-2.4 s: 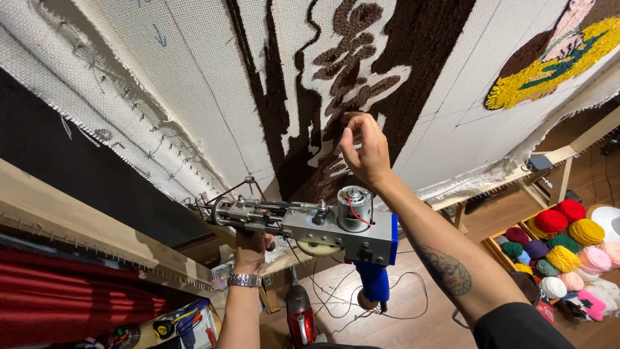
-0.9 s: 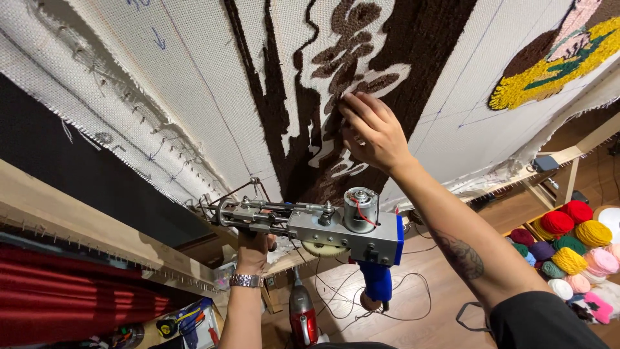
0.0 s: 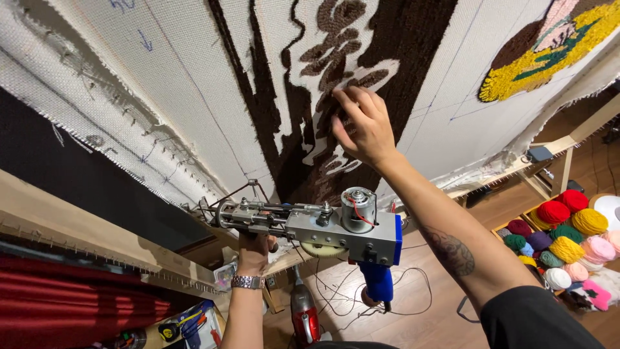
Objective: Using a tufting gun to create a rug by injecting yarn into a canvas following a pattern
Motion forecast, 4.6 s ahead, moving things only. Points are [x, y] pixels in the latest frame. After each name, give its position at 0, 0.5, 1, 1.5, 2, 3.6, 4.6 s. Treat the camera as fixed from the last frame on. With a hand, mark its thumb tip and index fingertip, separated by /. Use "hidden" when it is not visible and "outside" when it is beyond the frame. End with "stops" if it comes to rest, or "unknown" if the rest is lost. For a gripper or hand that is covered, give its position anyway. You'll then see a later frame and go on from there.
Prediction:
silver and blue tufting gun: [323, 229] [318, 234] [318, 232] [319, 233] [314, 232] [318, 231] [480, 213]
brown yarn strand: hidden hidden hidden hidden hidden [315, 270] [393, 285]
left hand: [267, 232]/[269, 237] [263, 239]/[262, 243] [263, 237]/[261, 242] [265, 238]/[264, 238] [254, 245]/[256, 247] [257, 247]/[279, 249] [391, 233]/[389, 229]
right hand: [334, 117]/[336, 93] [333, 104]/[337, 91] [335, 97]/[339, 99] [327, 104]/[332, 103] [333, 109]/[339, 109] [352, 87]/[355, 86] [530, 269]/[528, 267]

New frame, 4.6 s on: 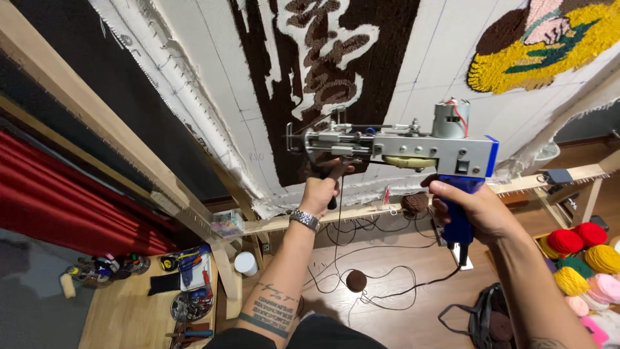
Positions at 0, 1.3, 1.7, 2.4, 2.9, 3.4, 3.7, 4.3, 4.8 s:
silver and blue tufting gun: [412, 149] [403, 137] [394, 124] [383, 112] [373, 104] [363, 106] [364, 108] [364, 99] [370, 101]
brown yarn strand: [340, 213] [338, 176] [338, 166] [334, 164] [335, 161] [328, 162] [334, 164] [339, 159] [338, 159]
left hand: [343, 164]/[345, 164] [351, 127]/[355, 132] [345, 112]/[348, 117] [344, 105]/[345, 106] [344, 100]/[344, 103] [336, 98]/[338, 97] [340, 98]/[341, 98] [317, 104]/[331, 83] [341, 89]/[340, 87]
right hand: [433, 188]/[436, 193] [398, 183]/[403, 187] [388, 168]/[395, 163] [361, 147]/[362, 156] [350, 136]/[350, 141] [336, 137]/[340, 141] [330, 140]/[339, 145] [346, 137]/[353, 137] [343, 135]/[348, 135]

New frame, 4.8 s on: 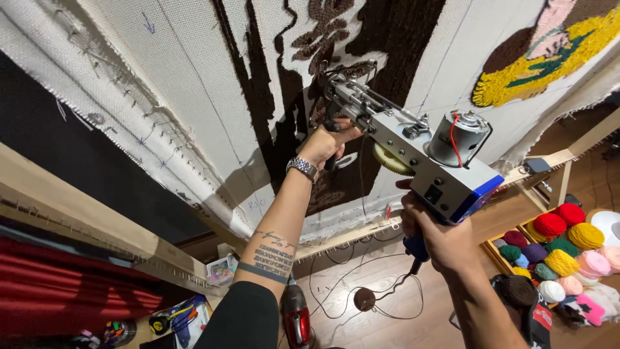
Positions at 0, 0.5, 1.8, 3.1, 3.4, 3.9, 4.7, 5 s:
silver and blue tufting gun: [409, 149] [464, 179] [464, 177] [478, 210] [430, 177] [420, 191] [422, 210] [439, 194]
brown yarn strand: [363, 204] [369, 224] [364, 230] [388, 240] [414, 250] [419, 294] [423, 303] [377, 232]
left hand: [360, 129]/[354, 125] [392, 155]/[395, 155] [388, 178]/[388, 183] [394, 193]/[399, 195] [353, 183]/[360, 181] [355, 185]/[346, 199] [362, 199]/[341, 207] [369, 189]/[366, 198]
right hand: [402, 205]/[408, 205] [468, 244]/[454, 215] [472, 242]/[459, 219] [391, 281]/[386, 269] [486, 331]/[493, 341] outside [520, 216]/[525, 224] [501, 252]/[488, 242]

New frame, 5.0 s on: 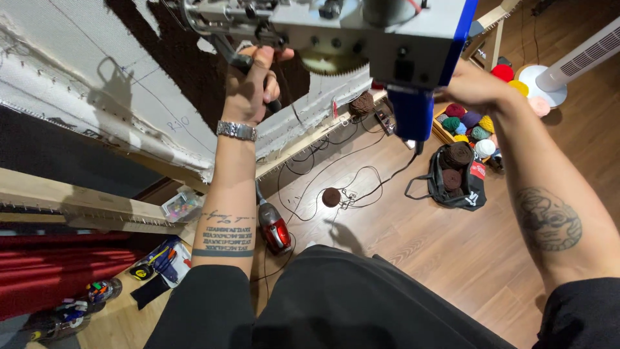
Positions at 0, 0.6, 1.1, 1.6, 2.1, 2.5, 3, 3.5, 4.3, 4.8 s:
silver and blue tufting gun: [349, 34] [453, 42] [497, 46] [417, 37] [417, 47] [422, 32] [399, 20] outside [350, 1] outside
brown yarn strand: [305, 111] [312, 116] [325, 117] [318, 138] [315, 133] [320, 124] [315, 118] [289, 99] stops
left hand: [268, 47]/[272, 64] outside/[253, 21] [322, 4]/[333, 13] [317, 48]/[329, 51] [325, 58]/[337, 60] [333, 54]/[341, 60] [322, 32]/[323, 33] outside/[284, 18] [285, 8]/[270, 29] [278, 9]/[278, 8]
right hand: [424, 96]/[412, 90] [429, 219]/[432, 237] [442, 123]/[421, 132] [518, 92]/[445, 69] [423, 94]/[428, 99] [430, 79]/[435, 86] [409, 78]/[414, 72] [377, 53]/[373, 44] [364, 65]/[360, 55] [338, 60]/[343, 70]

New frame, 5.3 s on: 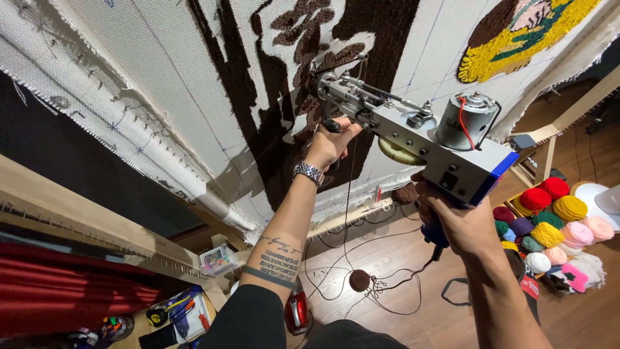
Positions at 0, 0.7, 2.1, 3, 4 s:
silver and blue tufting gun: [415, 136] [416, 143] [389, 130] [425, 133] [409, 126]
left hand: [355, 127]/[356, 128] [355, 131]/[355, 131] [346, 116]/[345, 116] [365, 127]/[361, 125] [358, 121]/[354, 119]
right hand: [418, 190]/[420, 197] [424, 202]/[430, 205] [392, 173]/[408, 163] [439, 182]/[436, 174] [420, 174]/[425, 177]

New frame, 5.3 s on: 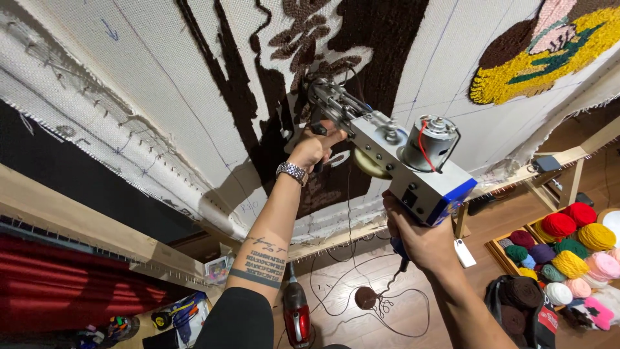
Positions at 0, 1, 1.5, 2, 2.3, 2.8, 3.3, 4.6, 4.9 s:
silver and blue tufting gun: [388, 151] [418, 157] [462, 180] [467, 183] [458, 181] [442, 176] [427, 171] [389, 149] [391, 147]
brown yarn strand: [350, 208] [361, 222] [377, 239] [368, 246] [361, 245] [359, 237] [352, 235] [350, 209] [348, 211]
left hand: [341, 134]/[335, 134] [364, 143]/[357, 138] [379, 167]/[386, 159] [390, 180]/[387, 178] [382, 186]/[363, 187] [377, 182]/[370, 183] [373, 177]/[373, 172] [350, 140]/[345, 134] [353, 141]/[349, 133]
right hand: [390, 203]/[392, 218] [417, 220]/[421, 221] [466, 246]/[452, 219] [471, 251]/[456, 225] [465, 248]/[449, 223] [445, 242]/[434, 217] [432, 233]/[423, 209] [395, 207]/[399, 204] [395, 202]/[394, 201]

